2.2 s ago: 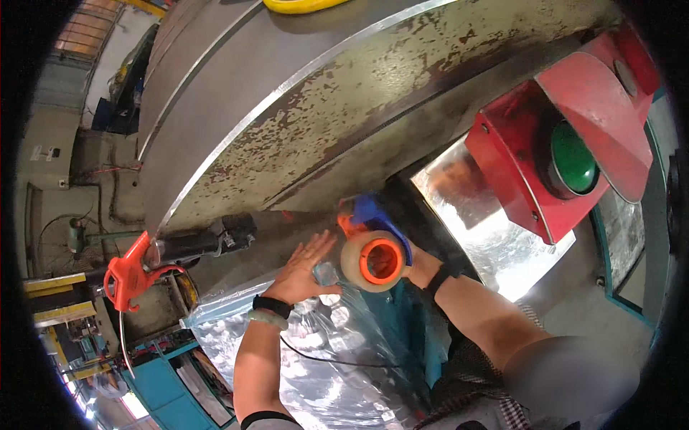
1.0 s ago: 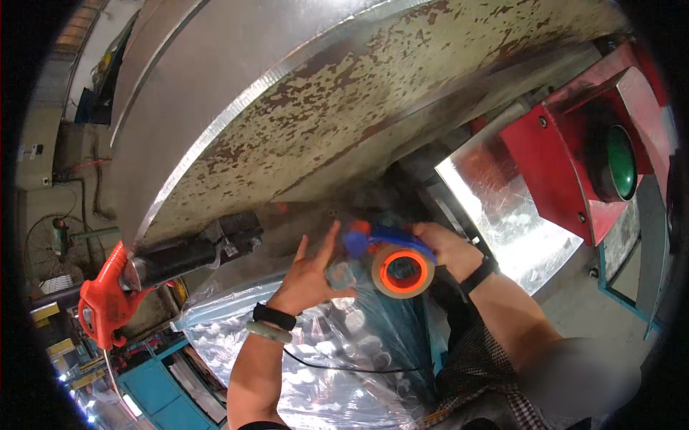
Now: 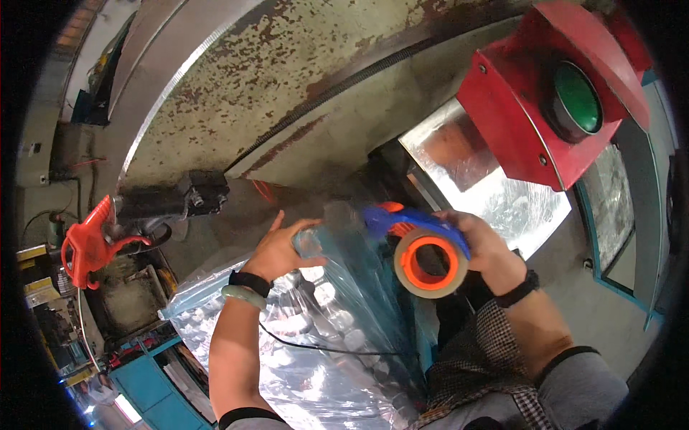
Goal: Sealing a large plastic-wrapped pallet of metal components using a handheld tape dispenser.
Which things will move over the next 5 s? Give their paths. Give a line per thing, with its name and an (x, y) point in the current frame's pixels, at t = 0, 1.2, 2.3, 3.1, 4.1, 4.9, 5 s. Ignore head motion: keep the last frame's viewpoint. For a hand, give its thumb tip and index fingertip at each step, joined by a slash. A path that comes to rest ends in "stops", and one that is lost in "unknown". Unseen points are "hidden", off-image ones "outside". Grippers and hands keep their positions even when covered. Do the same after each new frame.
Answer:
blue and orange tape dispenser: (422, 247) (306, 347) (306, 352) (319, 334) (319, 334) (319, 336) (318, 341)
left hand: (326, 265)/(320, 224) (321, 268)/(318, 223) (323, 268)/(319, 224) (322, 268)/(316, 224) (318, 273)/(311, 219) (372, 364)/(324, 341) (356, 363)/(314, 343)
right hand: (446, 225)/(431, 218) (333, 356)/(312, 334) (355, 366)/(357, 362) (345, 223)/(347, 213) (317, 258)/(309, 211) (320, 250)/(313, 224) (318, 250)/(312, 222)

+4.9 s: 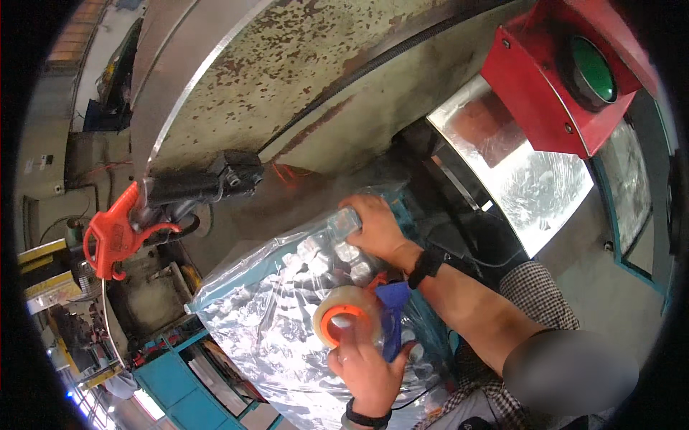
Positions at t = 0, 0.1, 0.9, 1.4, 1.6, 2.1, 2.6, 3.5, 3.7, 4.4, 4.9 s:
blue and orange tape dispenser: (361, 314) (358, 320) (239, 332) (233, 229) (264, 204) (298, 190) (303, 183) (398, 162) (395, 160) (414, 153) (413, 159)
left hand: (408, 344)/(360, 323) (392, 344)/(350, 326) (255, 378)/(227, 351) (233, 256)/(216, 240) (259, 228)/(244, 207) (298, 223)/(284, 204) (298, 222)/(294, 198) (354, 225)/(341, 188) (361, 228)/(338, 197) (376, 214)/(363, 191) (365, 189)/(375, 166)
right hand: (351, 232)/(344, 206) (350, 232)/(343, 205) (353, 233)/(346, 206) (355, 234)/(348, 206) (354, 236)/(348, 208) (348, 235)/(351, 203) (363, 201)/(348, 187) (395, 136)/(383, 138) (388, 124)/(378, 128) (411, 117)/(402, 120) (416, 120)/(405, 124)

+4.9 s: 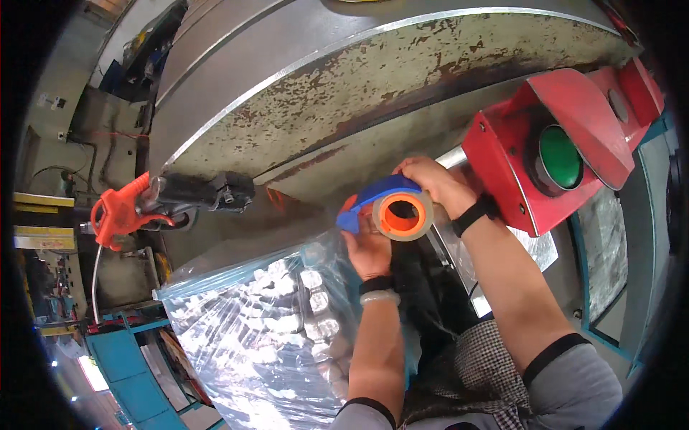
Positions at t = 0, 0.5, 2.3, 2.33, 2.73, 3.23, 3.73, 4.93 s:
blue and orange tape dispenser: (390, 209) (402, 244) (258, 298) (256, 298) (241, 284) (228, 242) (283, 221) (368, 267)
left hand: (342, 226)/(356, 207) (347, 229)/(351, 223) (265, 314)/(254, 291) (262, 315)/(252, 291) (241, 305)/(236, 276) (224, 262)/(215, 234) (275, 239)/(270, 221) (326, 255)/(332, 222)
right hand: (402, 174)/(392, 175) (428, 214)/(415, 212) (280, 329)/(271, 325) (289, 329)/(279, 324) (312, 265)/(303, 243) (315, 273)/(301, 249) (310, 273)/(309, 240) (407, 251)/(379, 247)

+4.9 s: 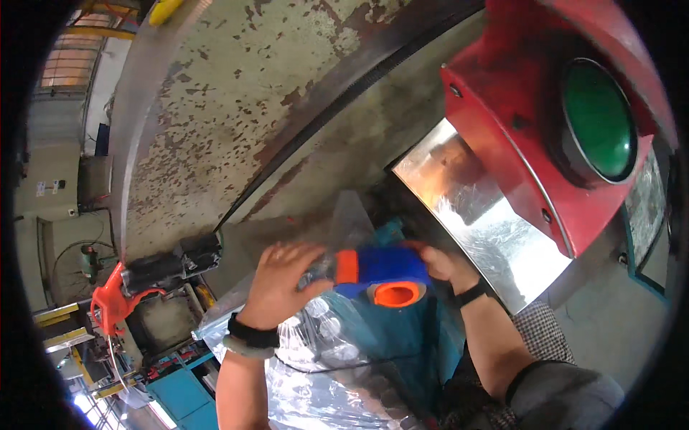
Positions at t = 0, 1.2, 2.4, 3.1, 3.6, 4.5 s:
blue and orange tape dispenser: (383, 274) (522, 331) (502, 379) (462, 339) (465, 334) (466, 327)
left hand: (323, 283)/(320, 247) (332, 276)/(332, 262) (233, 375)/(244, 376) (274, 280)/(268, 274) (264, 280)/(260, 275) (299, 262)/(295, 254)
right hand: (421, 248)/(393, 247) (540, 314)/(527, 313) (556, 372)/(536, 363) (493, 367)/(485, 356) (494, 366)/(483, 351) (495, 357)/(486, 343)

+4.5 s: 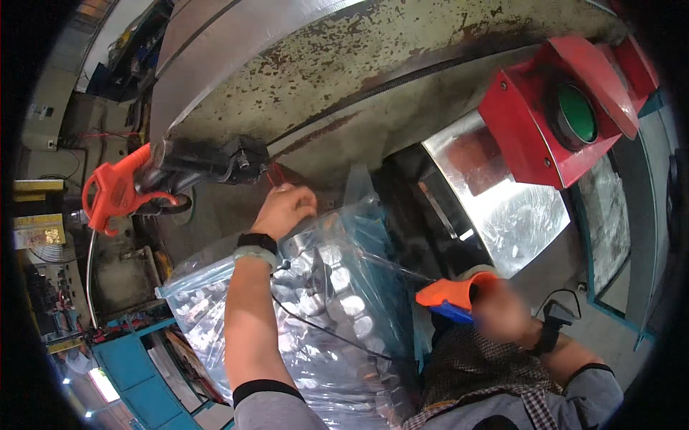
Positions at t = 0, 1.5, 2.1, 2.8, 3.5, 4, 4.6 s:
blue and orange tape dispenser: (456, 296) (306, 179) (273, 197) (267, 207) (214, 261) (277, 299) (380, 291)
left hand: (310, 213)/(307, 205) (290, 165)/(299, 159) (255, 205)/(261, 196) (247, 211)/(253, 203) (187, 278)/(200, 260) (286, 343)/(259, 315) (431, 320)/(416, 306)
right hand: (481, 327)/(476, 309) (320, 182)/(314, 177) (338, 230)/(321, 201) (319, 233)/(308, 201) (321, 229)/(327, 225) (358, 268)/(343, 243) (394, 286)/(374, 270)

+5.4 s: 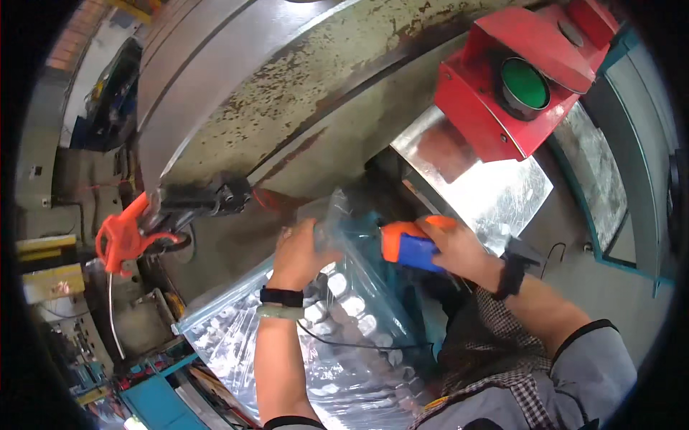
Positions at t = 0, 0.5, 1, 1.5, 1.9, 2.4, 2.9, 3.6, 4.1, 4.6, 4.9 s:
blue and orange tape dispenser: (418, 244) (381, 198) (366, 223) (391, 224) (370, 223) hidden hidden (496, 314) (569, 297) (617, 299) (613, 337)
left hand: (340, 250)/(320, 217) (346, 242)/(341, 219) (353, 243)/(346, 231) (355, 240)/(356, 226) (354, 231)/(348, 236) (353, 227)/(355, 232) (302, 195)/(305, 193) (337, 272)/(338, 246) (508, 402)/(506, 383) (604, 377)/(602, 365) (592, 403)/(591, 396)
right hand: (435, 258)/(422, 227) (399, 202)/(376, 184) (375, 218)/(365, 209) (403, 223)/(394, 211) (381, 218)/(384, 210) (378, 249)/(384, 245) (350, 248)/(352, 228) (510, 300)/(504, 276) (589, 283)/(576, 272) (630, 279)/(620, 284) (627, 321)/(614, 326)

